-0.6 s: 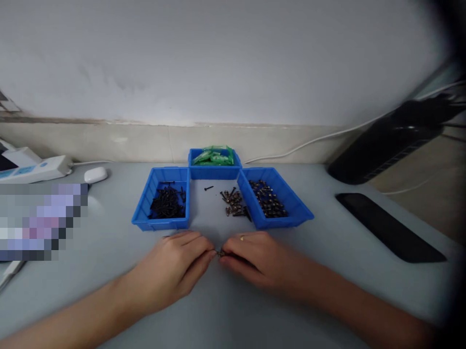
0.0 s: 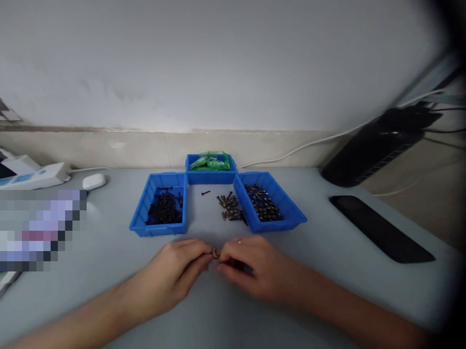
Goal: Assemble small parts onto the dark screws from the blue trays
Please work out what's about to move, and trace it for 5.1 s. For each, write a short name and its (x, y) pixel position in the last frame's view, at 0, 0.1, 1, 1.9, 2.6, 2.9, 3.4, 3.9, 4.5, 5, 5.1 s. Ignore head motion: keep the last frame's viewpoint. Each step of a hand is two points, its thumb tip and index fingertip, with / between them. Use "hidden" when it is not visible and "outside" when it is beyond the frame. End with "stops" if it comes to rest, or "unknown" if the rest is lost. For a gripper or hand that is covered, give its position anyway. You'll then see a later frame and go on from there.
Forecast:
dark screw with brass washer: hidden hidden hidden hidden hidden hidden (234, 267) (210, 259) (215, 255) stops
left hand: (209, 257)/(210, 272) (208, 252)/(208, 273) (205, 261)/(212, 260) (205, 264)/(205, 270) (205, 265)/(205, 272) (205, 266)/(208, 271) (208, 268)/(207, 272) (204, 264)/(201, 274) (207, 262)/(205, 270) (208, 253)/(211, 271) (208, 255)/(210, 273)
right hand: (220, 266)/(226, 273) (224, 262)/(223, 258) (244, 215)/(239, 212) (246, 244)/(226, 239) unknown

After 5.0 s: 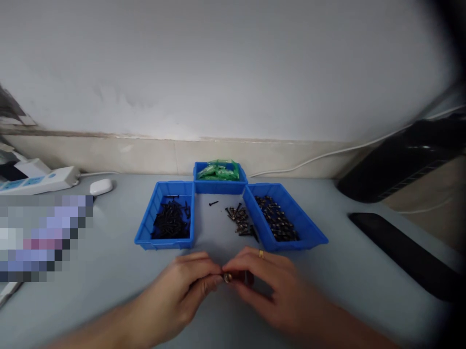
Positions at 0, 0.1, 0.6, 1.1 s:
left hand: (217, 276)/(220, 298) (217, 279)/(219, 301) (218, 273)/(224, 279) (216, 274)/(219, 282)

